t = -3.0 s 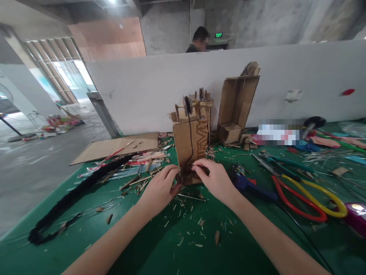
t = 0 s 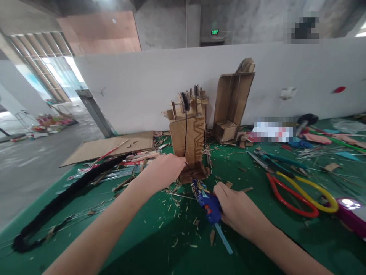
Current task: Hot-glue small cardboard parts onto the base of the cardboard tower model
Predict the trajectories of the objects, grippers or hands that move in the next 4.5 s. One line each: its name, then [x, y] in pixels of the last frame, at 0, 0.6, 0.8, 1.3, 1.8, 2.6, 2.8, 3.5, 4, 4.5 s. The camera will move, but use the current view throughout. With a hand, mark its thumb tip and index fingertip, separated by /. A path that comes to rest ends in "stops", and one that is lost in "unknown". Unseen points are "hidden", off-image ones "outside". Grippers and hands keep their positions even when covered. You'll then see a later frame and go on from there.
blue hot glue gun: [208, 203] [207, 205] [212, 204] [208, 205] [206, 205] [209, 206] [212, 205] [249, 202] [244, 205] [244, 205]
left hand: [183, 165]/[179, 169] [182, 166]/[179, 167] [182, 166]/[179, 167] [181, 165]/[178, 169] [180, 165]/[178, 168] [182, 165]/[178, 168] [182, 166]/[178, 168] [181, 164]/[179, 168] [181, 167]/[180, 173] [171, 167]/[170, 162]
right hand: [221, 203]/[217, 203] [220, 205]/[216, 202] [220, 204]/[220, 202] [220, 205]/[215, 200] [221, 204]/[214, 201] [222, 204]/[216, 202] [226, 205]/[220, 202] [257, 200]/[242, 180] [193, 175]/[197, 175] [195, 167]/[199, 172]

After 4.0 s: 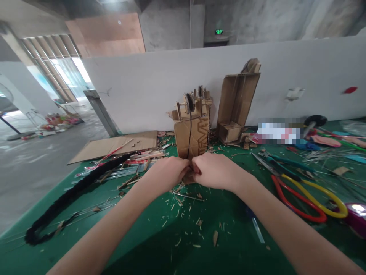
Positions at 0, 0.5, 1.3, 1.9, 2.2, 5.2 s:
left hand: [185, 167]/[183, 173] [175, 167]/[174, 162] [179, 180]/[176, 171] [177, 176]/[176, 180] [178, 174]/[176, 178] unknown
right hand: [196, 175]/[200, 175] [199, 168]/[202, 172] [188, 168]/[187, 172] stops

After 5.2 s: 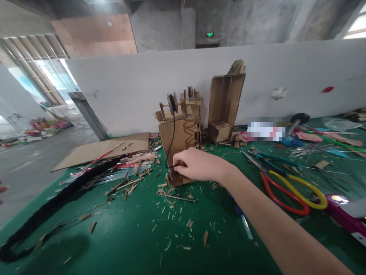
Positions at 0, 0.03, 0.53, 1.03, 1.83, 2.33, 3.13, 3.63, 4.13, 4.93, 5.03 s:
right hand: [178, 169]/[179, 173] [178, 169]/[179, 173] [179, 167]/[180, 172] [179, 164]/[179, 168] [174, 165]/[174, 167] [172, 164]/[173, 167] [178, 166]/[179, 169] [179, 167]/[181, 170] [178, 167]/[180, 170] [181, 164]/[181, 167] [181, 165]/[181, 168]

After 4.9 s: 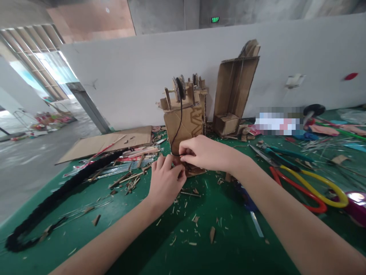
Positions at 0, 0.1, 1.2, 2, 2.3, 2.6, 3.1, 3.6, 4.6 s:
left hand: [181, 170]/[182, 172] [180, 170]/[182, 172] [187, 173]/[188, 165] [187, 173]/[190, 165] [189, 173]/[192, 166] [188, 168]/[193, 161] [182, 166]/[184, 170] [181, 176]/[179, 176] [180, 175]/[185, 170]
right hand: [185, 157]/[186, 161] [185, 158]/[186, 162] [202, 165]/[197, 164] [197, 166]/[196, 168] [196, 167]/[196, 168] [196, 169]/[196, 168] [195, 169]/[197, 170] stops

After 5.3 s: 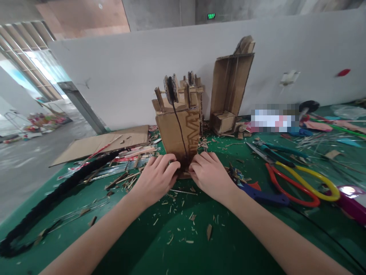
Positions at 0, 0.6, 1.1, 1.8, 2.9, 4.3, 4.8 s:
left hand: [174, 172]/[177, 167] [176, 170]/[179, 166] [160, 173]/[167, 163] [160, 175]/[159, 177] [173, 158]/[172, 158] [173, 156]/[173, 156] [175, 156]/[173, 156]
right hand: [193, 169]/[194, 171] [190, 171]/[192, 171] [192, 168]/[192, 169] [192, 168]/[193, 171] [189, 172]/[191, 172] [201, 169]/[201, 170] [199, 170]/[197, 166]

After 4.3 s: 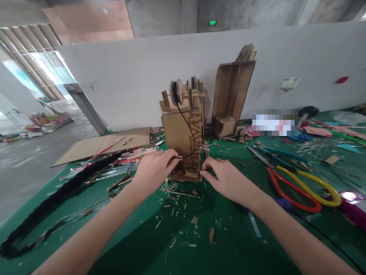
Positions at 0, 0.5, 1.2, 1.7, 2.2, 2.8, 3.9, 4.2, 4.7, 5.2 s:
blue hot glue gun: [264, 199] [264, 199] [264, 199] [264, 199] [264, 199] [264, 199] [248, 191] [235, 211] [205, 201] [205, 200]
left hand: [177, 158]/[176, 158] [178, 158]/[176, 159] [171, 155]/[173, 155] [172, 156]/[172, 156] [172, 157]/[172, 157] [170, 154]/[169, 155] [169, 154]/[178, 156] [169, 156]/[178, 153] [171, 158]/[179, 152] [171, 159]/[180, 152]
right hand: [204, 172]/[203, 173] [202, 173]/[200, 169] [203, 173]/[200, 169] [201, 173]/[200, 167] [200, 175]/[199, 166] [201, 178]/[199, 171] [262, 200]/[251, 188] [240, 214]/[233, 203] [212, 210]/[208, 200] [212, 209]/[209, 201]

